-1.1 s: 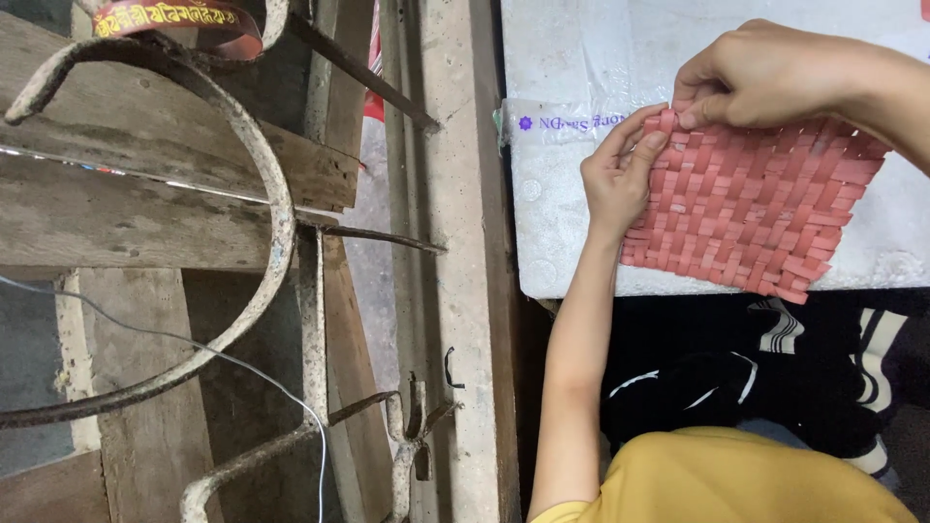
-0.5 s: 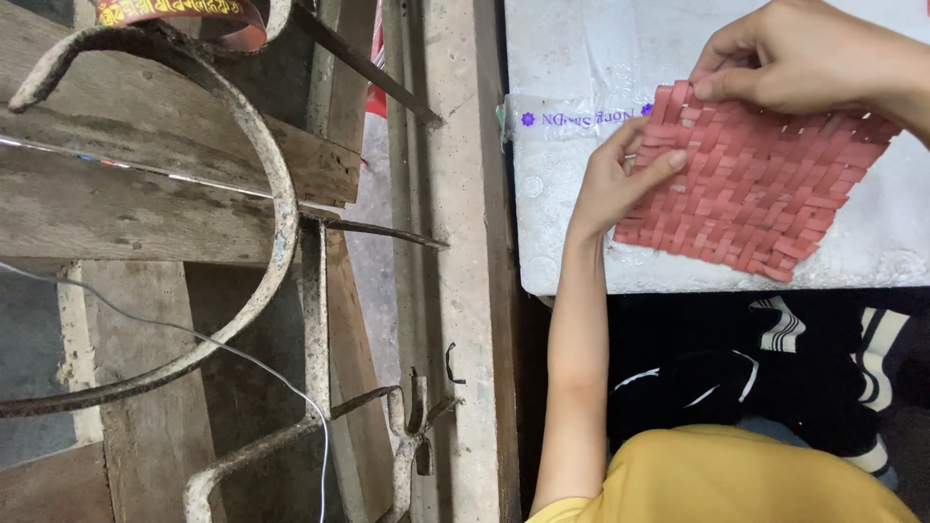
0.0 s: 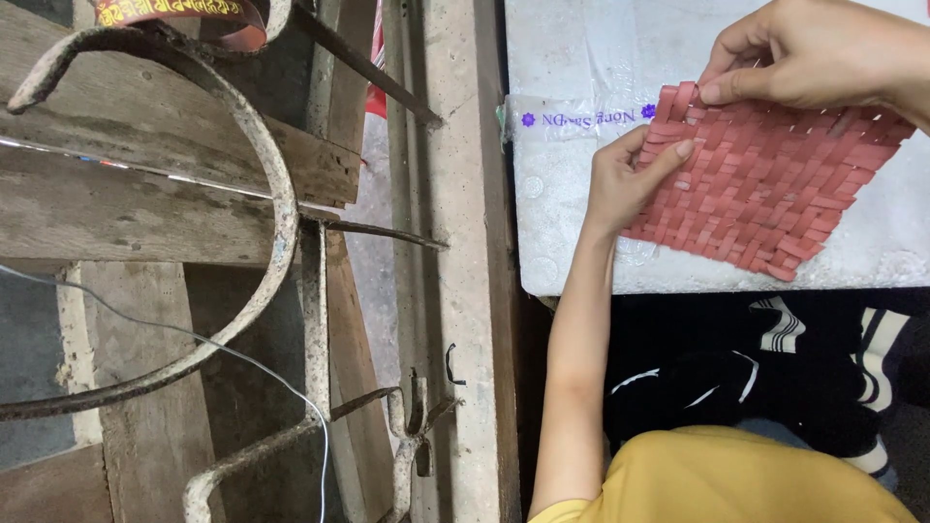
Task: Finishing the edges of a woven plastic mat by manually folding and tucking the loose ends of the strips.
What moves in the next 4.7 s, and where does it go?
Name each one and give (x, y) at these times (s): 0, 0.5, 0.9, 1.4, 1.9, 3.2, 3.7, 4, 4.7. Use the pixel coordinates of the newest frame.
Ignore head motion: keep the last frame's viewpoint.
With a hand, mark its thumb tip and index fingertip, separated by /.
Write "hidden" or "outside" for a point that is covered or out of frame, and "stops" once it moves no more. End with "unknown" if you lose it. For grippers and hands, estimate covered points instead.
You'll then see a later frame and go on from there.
red woven plastic mat: (756, 177) (747, 183) (744, 180) (742, 180) (742, 186) (701, 82) (663, 128) (662, 135) (640, 132)
left hand: (687, 146)/(687, 134) (685, 147)/(684, 133) (682, 146)/(676, 127) (684, 147)/(674, 117) (686, 149)/(674, 122) (717, 240)/(701, 240) (700, 183)/(698, 144) (711, 194)/(715, 160) (692, 182)/(657, 149)
right hand: (700, 92)/(709, 111) (687, 99)/(683, 107) (684, 95)/(669, 80) (667, 113)/(675, 95) (671, 105)/(673, 116) (787, 166)/(815, 126) (761, 214)/(777, 174) (757, 201)/(780, 183) (743, 188)/(780, 143)

